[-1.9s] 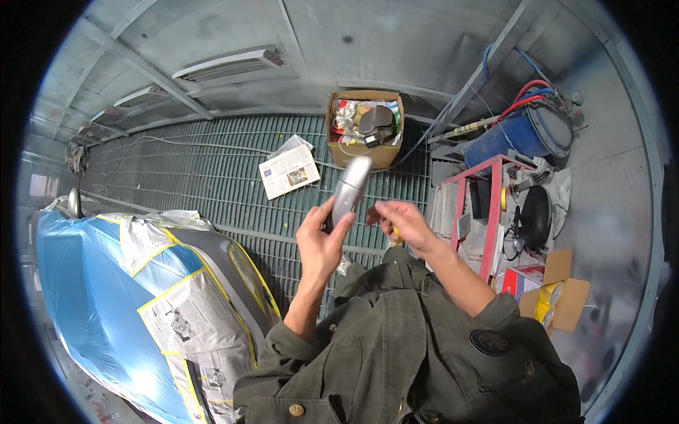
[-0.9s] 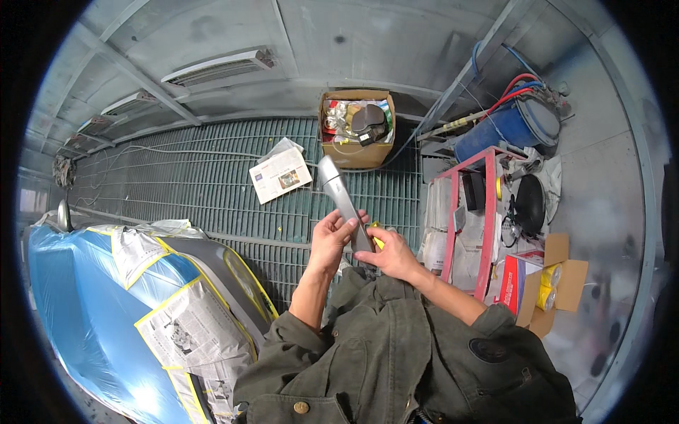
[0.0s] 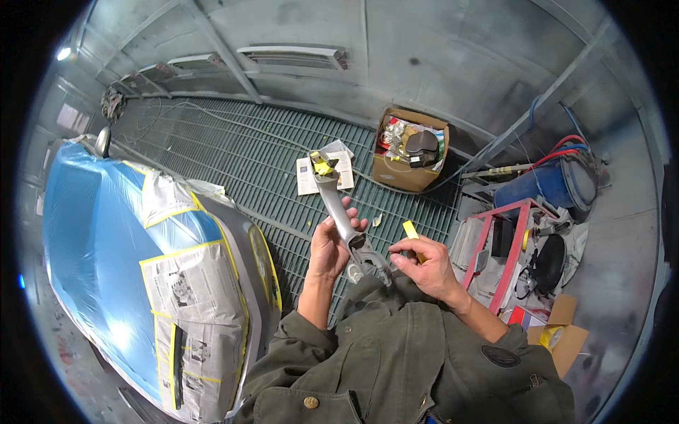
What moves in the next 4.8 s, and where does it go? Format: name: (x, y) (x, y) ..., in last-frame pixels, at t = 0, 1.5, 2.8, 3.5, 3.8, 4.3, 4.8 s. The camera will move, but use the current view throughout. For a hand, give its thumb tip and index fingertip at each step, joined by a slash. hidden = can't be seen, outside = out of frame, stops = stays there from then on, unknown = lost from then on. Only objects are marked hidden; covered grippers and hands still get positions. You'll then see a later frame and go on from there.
silver car door handle: (339, 217) (496, 233) (548, 366) (530, 370) (531, 376) (535, 367) (535, 367)
yellow masking tape roll: (414, 240) hidden (460, 362) (462, 363) (461, 363) (472, 351) (471, 350)
left hand: (331, 218)/(346, 200) (498, 241)/(498, 243) (543, 361)/(544, 358) (525, 366)/(529, 361) (522, 370)/(534, 369) (533, 281)/(535, 280) (531, 232)/(531, 222)
right hand: (395, 259)/(395, 250) (466, 278)/(455, 276) (469, 353)/(465, 351) (473, 353)/(467, 350) (471, 354)/(465, 353) (472, 342)/(465, 342) (469, 338)/(463, 341)

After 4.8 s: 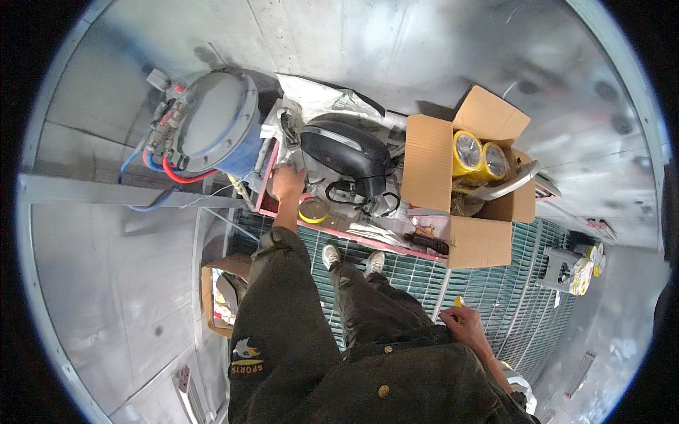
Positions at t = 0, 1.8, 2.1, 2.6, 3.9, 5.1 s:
silver car door handle: (291, 154) (332, 393) (329, 401) (332, 417) (321, 414) outside
yellow masking tape roll: (458, 305) (377, 332) (390, 362) (384, 268) (281, 198) outside
small silver handle end cap: hidden hidden hidden hidden (260, 207) outside
left hand: (303, 171)/(289, 169) (304, 400)/(317, 380) (309, 401)/(301, 391) (308, 395)/(316, 396) (335, 408)/(320, 401) outside
right hand: (443, 316)/(445, 315) (357, 314)/(365, 317) (367, 346)/(369, 350) (365, 279)/(370, 277) (264, 207)/(262, 201) outside

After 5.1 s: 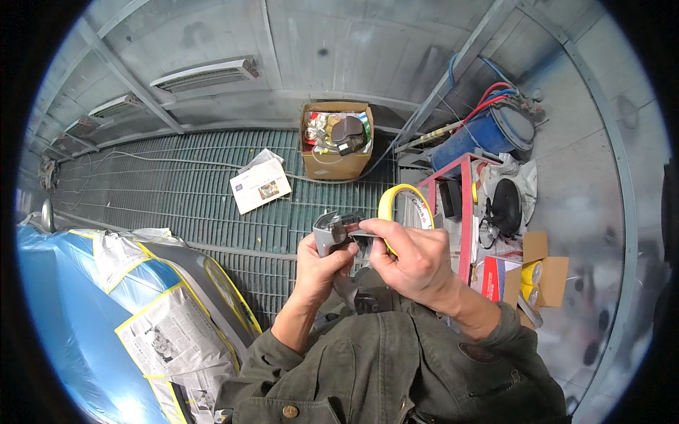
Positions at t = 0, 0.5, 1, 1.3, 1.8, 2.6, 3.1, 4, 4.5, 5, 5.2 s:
silver car door handle: (339, 265) (316, 239) (349, 242) (351, 233) (340, 244) (349, 245) (325, 241) (325, 245) (331, 249) (333, 242) (340, 238)
yellow masking tape roll: (405, 217) (367, 221) (377, 253) (424, 195) (405, 206) (395, 210) (403, 189) (387, 201) (365, 224) (360, 230) (367, 224)
small silver handle end cap: (359, 229) (331, 230) (372, 225) (403, 193) (382, 221) (374, 223) (307, 184) (303, 190) (315, 193) (319, 182) (331, 177)
left hand: (354, 248)/(353, 228) (335, 240)/(328, 223) (352, 234)/(345, 218) (373, 238)/(345, 197) (384, 242)/(361, 205) (380, 242)/(365, 212) (284, 202)/(332, 190) (282, 206)/(326, 200) (291, 205)/(338, 200) (298, 194)/(339, 194) (313, 187)/(346, 189)
right hand: (382, 237)/(370, 223) (344, 238)/(338, 219) (368, 223)/(366, 218) (410, 193)/(412, 184) (390, 214)/(394, 204) (378, 213)/(383, 204) (416, 201)/(395, 161) (400, 225)/(388, 169) (382, 232)/(362, 200) (370, 245)/(365, 241) (380, 227)/(370, 232)

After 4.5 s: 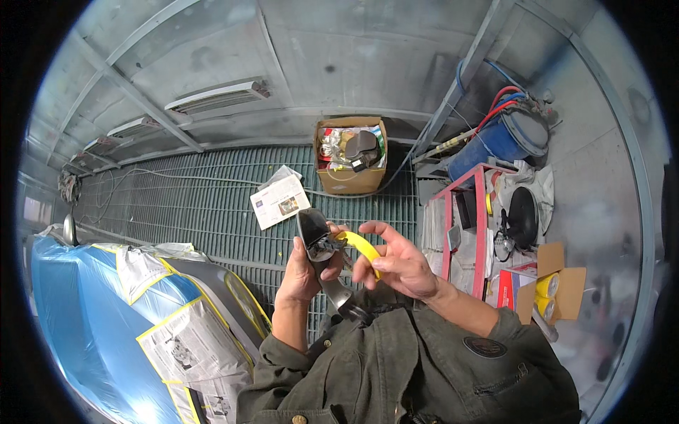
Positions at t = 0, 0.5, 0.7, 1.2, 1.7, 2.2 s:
silver car door handle: (327, 276) (332, 267) (338, 264) (344, 256) (331, 252) (328, 256)
yellow masking tape roll: (359, 252) (358, 256) (365, 250) (362, 249) (382, 258) (408, 346)
small silver handle end cap: (311, 223) (317, 211) (328, 205) (341, 202) (318, 197) (312, 201)
left hand: (287, 236)/(335, 228) (297, 224)/(338, 220) (309, 217)/(345, 216) (327, 214)/(349, 215) (303, 208)/(338, 208) (294, 214)/(330, 208)
right hand: (374, 261)/(357, 229) (367, 271)/(364, 266) (377, 253)/(369, 257) (370, 257)/(368, 266) (379, 306)/(369, 295) (462, 413)/(433, 416)

